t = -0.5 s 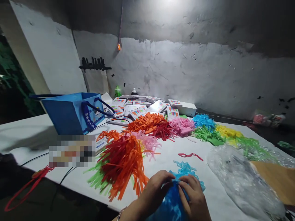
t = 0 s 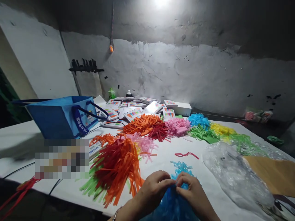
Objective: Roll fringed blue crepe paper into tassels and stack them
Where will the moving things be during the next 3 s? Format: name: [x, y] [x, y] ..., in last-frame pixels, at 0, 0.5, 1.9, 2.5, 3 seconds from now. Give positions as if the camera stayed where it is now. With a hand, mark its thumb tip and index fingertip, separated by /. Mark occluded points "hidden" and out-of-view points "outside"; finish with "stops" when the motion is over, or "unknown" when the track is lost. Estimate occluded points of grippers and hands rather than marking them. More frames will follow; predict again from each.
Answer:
right hand: [176, 187]/[178, 192] [175, 189]/[179, 191] [176, 181]/[176, 189] [175, 180]/[175, 188] [174, 183]/[176, 188]

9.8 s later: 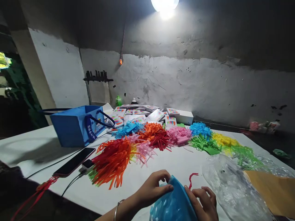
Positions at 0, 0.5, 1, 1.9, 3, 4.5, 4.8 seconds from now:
fringed blue crepe paper sheet: [174, 203] [181, 201] [194, 199] [171, 201] [171, 200] [168, 203] [168, 204]
left hand: [175, 187]/[172, 186] [175, 209]/[184, 208] [191, 211]/outside [162, 215]/[166, 213] [165, 193]/[162, 198] [163, 212]/[161, 210] [161, 203]/[159, 206]
right hand: [194, 204]/[188, 187] [194, 201]/[189, 187] [216, 194]/[208, 183] outside/[180, 212] [178, 199]/[175, 193] [176, 209]/[171, 210] [177, 206]/[176, 212]

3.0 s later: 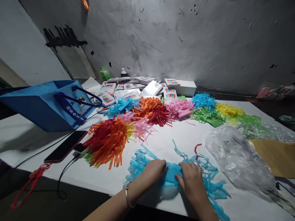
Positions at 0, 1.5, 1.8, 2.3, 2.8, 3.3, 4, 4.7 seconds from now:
fringed blue crepe paper sheet: [172, 173] [170, 176] [170, 176] [168, 176] [169, 178] [169, 179] [168, 179] [170, 180]
left hand: [166, 167]/[164, 170] [165, 183]/[163, 182] [163, 175]/[161, 178] [164, 175]/[161, 172] [166, 179]/[162, 183] [162, 176]/[160, 177] [166, 180]/[163, 183] [164, 180]/[163, 181]
right hand: [179, 172]/[177, 167] [178, 183]/[174, 183] [179, 178]/[178, 182] [173, 181]/[170, 181] [177, 188]/[172, 187] [179, 181]/[176, 183] [174, 182]/[169, 186] [180, 182]/[175, 184]

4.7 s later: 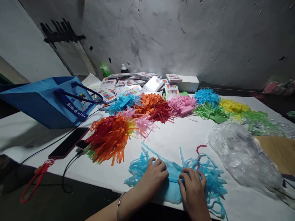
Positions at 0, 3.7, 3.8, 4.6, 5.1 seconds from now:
fringed blue crepe paper sheet: [173, 177] [219, 195] [218, 199] [199, 210] [192, 206]
left hand: [167, 176]/[165, 178] [248, 201]/[237, 198] [247, 206]/[237, 205] [216, 219]/outside [192, 208]/[194, 218]

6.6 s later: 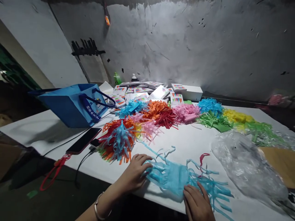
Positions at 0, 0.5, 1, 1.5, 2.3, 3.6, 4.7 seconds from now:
fringed blue crepe paper sheet: [175, 179] [177, 183] [179, 177] [183, 179] [178, 176] [179, 190] [179, 205]
left hand: [148, 177]/[155, 172] [167, 194]/[171, 195] [170, 173]/[171, 176] [174, 170]/[172, 170] [165, 170]/[171, 164] [171, 180]/[173, 183] [173, 198]/[176, 200]
right hand: [187, 197]/[182, 193] [187, 198]/[181, 192] [189, 181]/[187, 173] [212, 187]/[207, 176] [178, 193]/[175, 182] [188, 191]/[183, 188] [189, 212]/[183, 206]

